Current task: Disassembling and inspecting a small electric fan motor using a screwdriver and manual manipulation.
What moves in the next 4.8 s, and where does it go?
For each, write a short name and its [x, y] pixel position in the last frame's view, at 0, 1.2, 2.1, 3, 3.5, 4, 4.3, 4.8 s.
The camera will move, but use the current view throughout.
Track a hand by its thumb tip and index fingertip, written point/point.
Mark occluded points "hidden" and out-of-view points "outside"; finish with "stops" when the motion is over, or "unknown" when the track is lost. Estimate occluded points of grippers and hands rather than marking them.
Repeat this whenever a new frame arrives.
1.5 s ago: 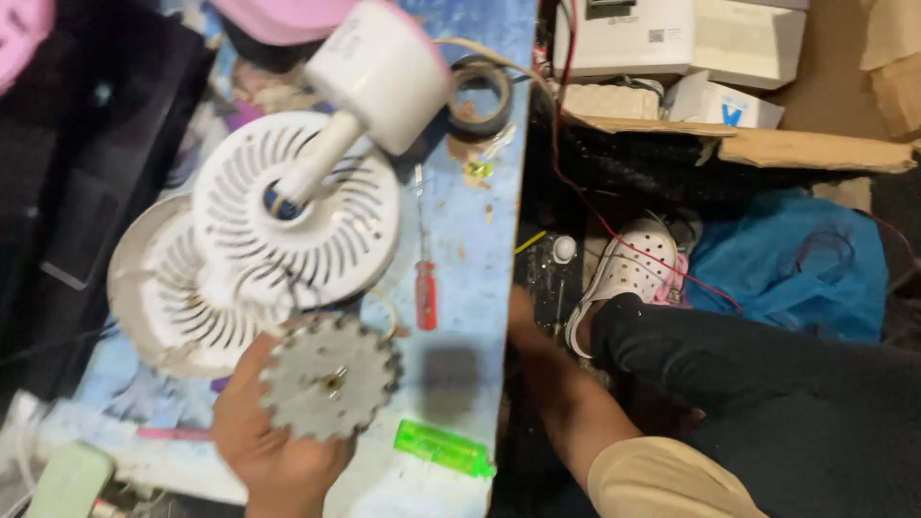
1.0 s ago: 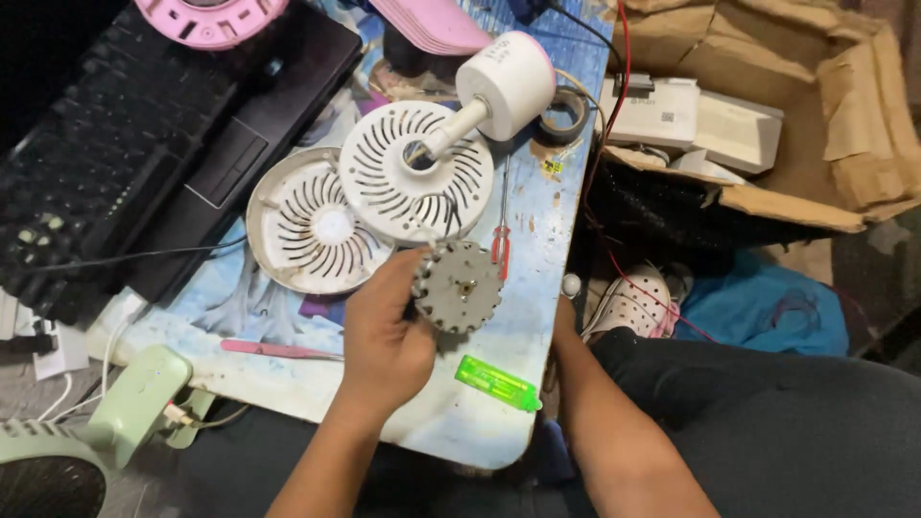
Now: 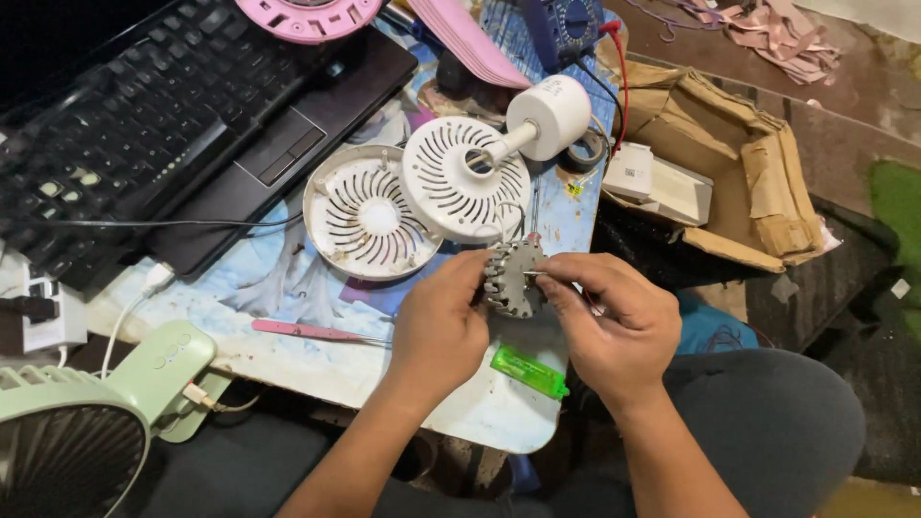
round gray toothed fan motor stator: [514, 279] [514, 279] [513, 276] [512, 276] [508, 284] [509, 282] [508, 284] [495, 271]
large screwdriver with amber handle: hidden hidden hidden [630, 307] [670, 332] [652, 315] [652, 316] [635, 289]
left hand: [466, 300]/[510, 256] [473, 291]/[507, 258] [460, 295]/[508, 255] [467, 309]/[506, 261] [469, 317]/[491, 259] [470, 314]/[490, 255] [468, 316]/[492, 255] [463, 305]/[484, 246]
right hand: [543, 275]/[547, 268] [528, 273]/[557, 273] [614, 317]/[616, 340] [637, 313]/[640, 313] [765, 375]/[734, 326] [739, 362]/[713, 312] [740, 361]/[716, 313] [709, 323]/[724, 310]

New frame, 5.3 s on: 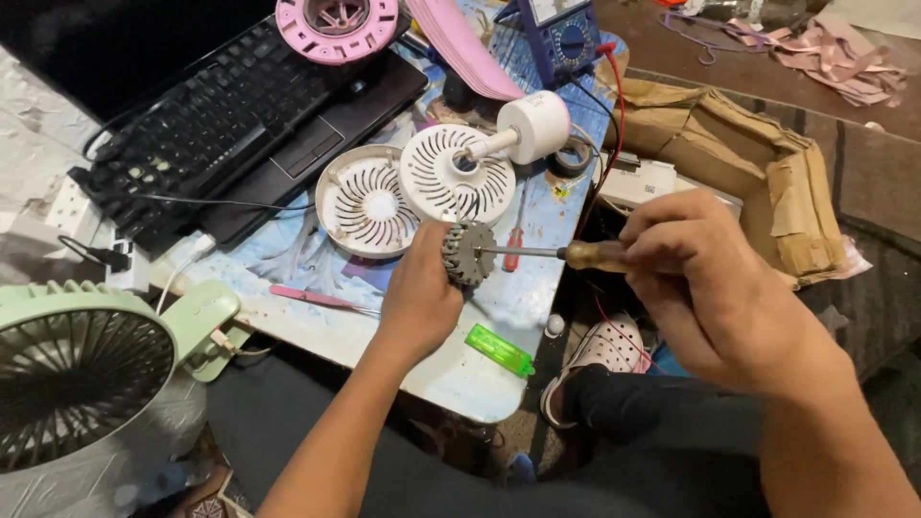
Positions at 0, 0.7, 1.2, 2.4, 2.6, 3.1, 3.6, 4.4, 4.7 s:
round gray toothed fan motor stator: [469, 253] [480, 260] [476, 259] [467, 253] [474, 255] [477, 259] [479, 259] [482, 263] [484, 266]
large screwdriver with amber handle: [570, 255] [583, 267] [568, 272] [571, 262] [576, 259] [578, 268] [581, 272] [587, 289] [589, 294]
left hand: [441, 283]/[463, 230] [446, 288]/[475, 226] [442, 289]/[474, 230] [438, 283]/[463, 221] [437, 289]/[466, 215] [438, 290]/[472, 216] [438, 288]/[471, 229] [441, 289]/[475, 237] [441, 289]/[471, 249]
right hand: [642, 274]/[633, 251] [647, 274]/[654, 241] [613, 301]/[663, 246] [634, 283]/[634, 246] [644, 278]/[658, 265] [629, 287]/[628, 254] [630, 296]/[628, 258] [615, 316]/[606, 285] [612, 302]/[598, 293]

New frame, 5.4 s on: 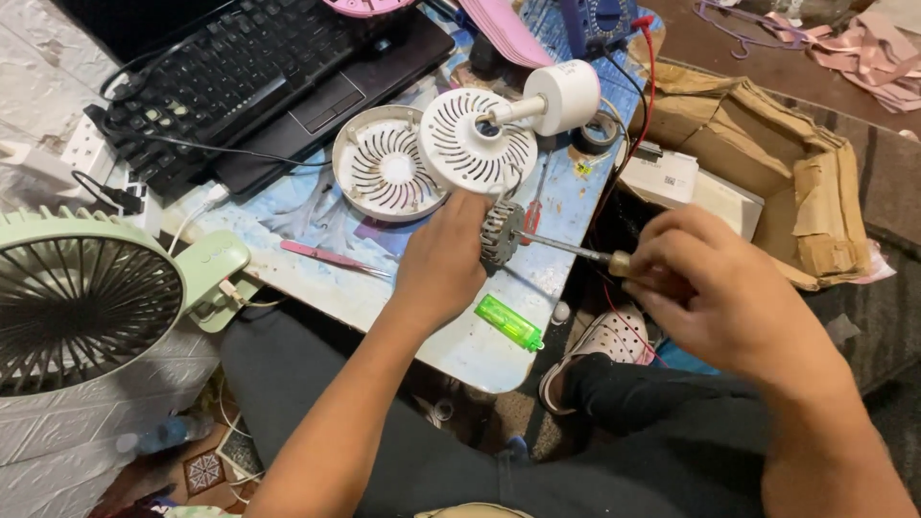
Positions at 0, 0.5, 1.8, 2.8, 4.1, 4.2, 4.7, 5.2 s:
round gray toothed fan motor stator: [501, 235] [499, 233] [504, 233] [474, 226] stops
large screwdriver with amber handle: [610, 260] [606, 263] [597, 262] [549, 286] [562, 289] [565, 289] [554, 284] [544, 284]
left hand: [452, 253]/[490, 214] [452, 253]/[492, 212] [486, 263]/[495, 214] [446, 193]/[461, 220] [442, 194]/[462, 218] [435, 192]/[443, 224] stops
right hand: [628, 289]/[634, 263] [625, 296]/[629, 263] [615, 291]/[590, 257] [553, 310]/[544, 278] [566, 313]/[550, 261] [574, 316]/[562, 271] [563, 308]/[549, 279] [557, 316]/[543, 280]

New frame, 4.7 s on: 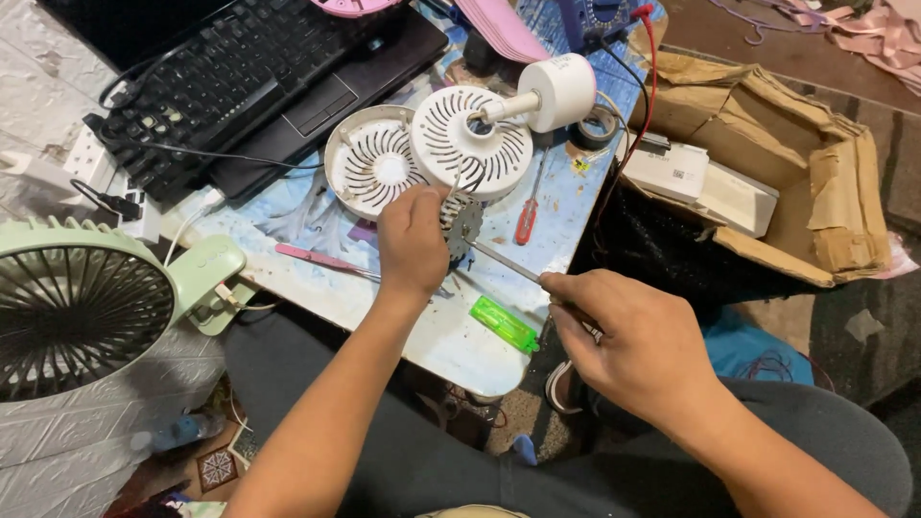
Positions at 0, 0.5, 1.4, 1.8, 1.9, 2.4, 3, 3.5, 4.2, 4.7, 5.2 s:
large screwdriver with amber handle: [551, 286] [542, 287] [565, 280] [558, 280] [556, 279] [553, 279] [541, 283] [545, 284] [568, 279] [556, 280] [550, 280]
left hand: [428, 193]/[430, 227] [430, 196]/[437, 230] [427, 199]/[453, 223] [429, 197]/[456, 220] [427, 199]/[456, 221] [430, 198]/[460, 220] [431, 202]/[455, 224] [436, 202]/[461, 226] [427, 203]/[453, 216] [431, 204]/[458, 215] [438, 201]/[463, 215]
right hand: [561, 312]/[546, 281] [556, 318]/[541, 283] [572, 297]/[561, 274] [563, 297]/[553, 276] [560, 296]/[552, 277] [559, 296]/[551, 276] [566, 310]/[541, 286] [553, 304]/[544, 281] [576, 302]/[563, 269] [567, 300]/[553, 280] [571, 302]/[553, 279]

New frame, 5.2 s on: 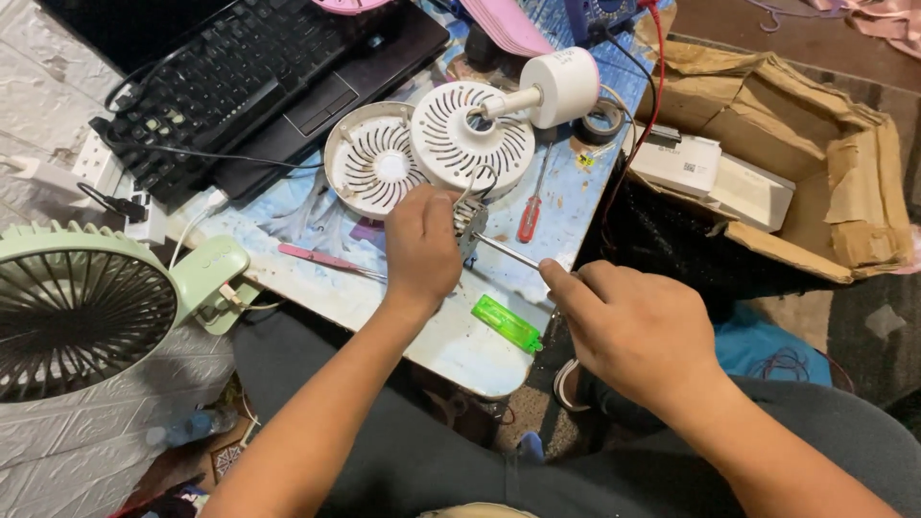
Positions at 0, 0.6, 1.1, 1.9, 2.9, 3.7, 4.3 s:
left hand: [437, 195]/[463, 208] [438, 197]/[457, 221] [431, 195]/[457, 212] [431, 200]/[459, 209] [429, 194]/[456, 210] [435, 194]/[448, 226] [445, 193]/[466, 217]
right hand: [570, 295]/[552, 273] [552, 294]/[540, 275] [555, 300]/[542, 271] [556, 296]/[542, 270] [549, 300]/[542, 272] [573, 276]/[533, 263] [555, 310]/[551, 257]

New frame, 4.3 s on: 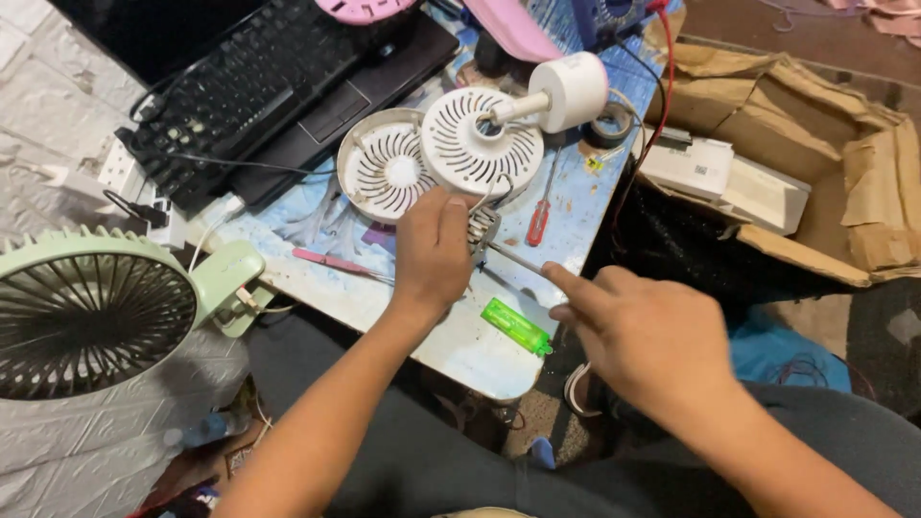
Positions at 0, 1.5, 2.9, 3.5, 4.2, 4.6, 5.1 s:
round gray toothed fan motor stator: [482, 230] [545, 216] [540, 218] [538, 220] [516, 236] [502, 254] [504, 257]
large screwdriver with amber handle: [557, 281] [605, 188] [602, 209] [600, 209] [564, 229] [558, 239] [559, 244]
left hand: [454, 199]/[475, 223] [477, 239]/[484, 206] [522, 220]/[519, 213] [478, 233]/[512, 202] [479, 245]/[484, 223] [470, 247]/[477, 236] [470, 266]/[482, 252]
right hand: [564, 314]/[559, 262] [553, 264]/[568, 199] [541, 271]/[581, 226] [540, 272]/[581, 222] [518, 278]/[549, 241] [499, 292]/[538, 247] [505, 294]/[542, 256]

